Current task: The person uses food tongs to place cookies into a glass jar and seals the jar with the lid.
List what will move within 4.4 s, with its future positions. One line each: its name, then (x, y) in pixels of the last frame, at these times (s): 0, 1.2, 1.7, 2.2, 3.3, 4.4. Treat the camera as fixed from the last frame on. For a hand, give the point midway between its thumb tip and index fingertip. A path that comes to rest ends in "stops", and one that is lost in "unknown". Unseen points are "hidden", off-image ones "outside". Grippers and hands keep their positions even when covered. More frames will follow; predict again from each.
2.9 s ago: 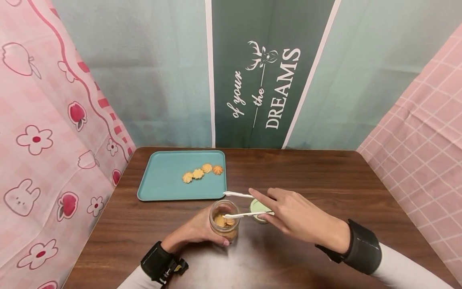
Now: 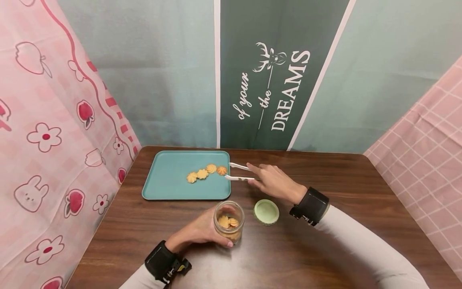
white food tongs: (246, 173) (240, 171) stops
right hand: (253, 173) (244, 171) (242, 170) (241, 170) (241, 173) (243, 174)

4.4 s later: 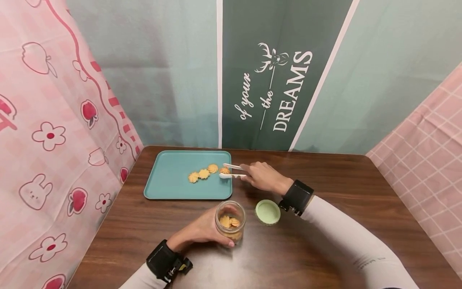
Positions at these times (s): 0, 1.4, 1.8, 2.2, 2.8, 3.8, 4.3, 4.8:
white food tongs: (240, 172) (247, 181) (248, 183) (250, 188) (254, 205) (253, 194) (247, 184) (240, 179)
orange-brown swirl cookie: (225, 171) (228, 180) (228, 183) (229, 187) (227, 206) hidden hidden hidden
right hand: (244, 174) (253, 183) (254, 185) (257, 190) (260, 207) (260, 196) (254, 185) (246, 180)

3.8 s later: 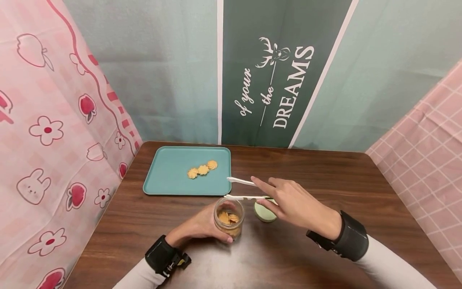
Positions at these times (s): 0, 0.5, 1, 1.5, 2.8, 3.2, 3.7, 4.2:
white food tongs: (253, 191) (247, 181) (240, 176) (233, 175) (216, 174) (212, 173) (209, 173) (207, 173)
right hand: (259, 193) (254, 182) (246, 177) (238, 176) (219, 174) (216, 173) (212, 173) (210, 174)

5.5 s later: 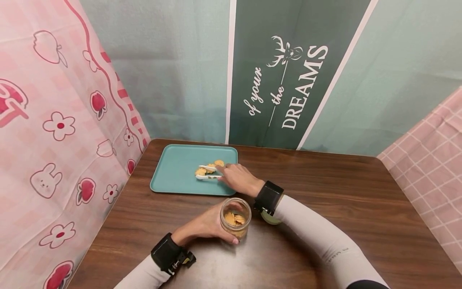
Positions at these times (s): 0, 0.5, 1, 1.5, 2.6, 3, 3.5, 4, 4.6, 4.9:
white food tongs: (216, 173) (225, 170) (235, 171) (242, 172) (249, 179) (254, 185) (259, 201) (264, 205) (263, 194) (258, 188)
yellow flower-shaped cookie: (201, 172) (209, 169) (219, 169) (225, 170) (229, 177) (232, 182) (235, 198) (231, 215) stops
right hand: (220, 175) (229, 172) (240, 174) (248, 176) (257, 182) (262, 189) (269, 206) (271, 207) (271, 195) (266, 190)

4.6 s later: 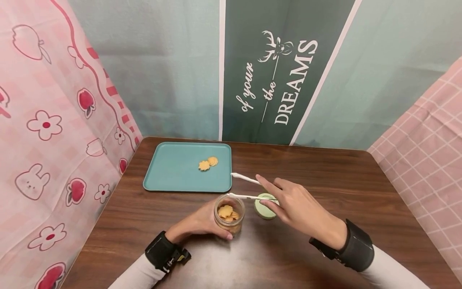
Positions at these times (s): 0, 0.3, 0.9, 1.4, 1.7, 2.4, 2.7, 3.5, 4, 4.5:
white food tongs: (256, 189) (251, 183) (243, 179) (241, 176) (239, 175) (236, 170) (235, 170) (227, 169) (225, 167) (223, 166)
right hand: (264, 190) (259, 185) (251, 180) (247, 177) (245, 175) (242, 171) (240, 170) (231, 169) (229, 167) (227, 167)

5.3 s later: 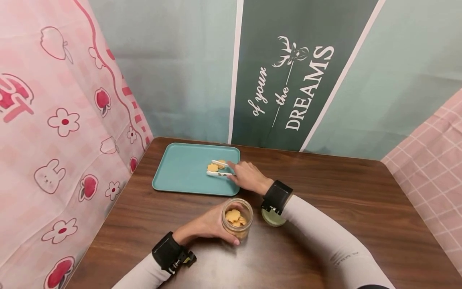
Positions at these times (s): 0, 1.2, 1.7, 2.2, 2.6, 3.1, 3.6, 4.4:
white food tongs: (227, 169) (228, 171) (231, 171) (232, 171) (236, 172) (242, 173) (248, 175) (254, 182)
yellow flower-shaped cookie: (212, 168) (214, 169) (217, 169) (218, 169) (221, 168) (226, 170) (231, 172) (235, 178)
right hand: (230, 171) (232, 173) (235, 173) (237, 174) (241, 174) (248, 177) (254, 179) (262, 186)

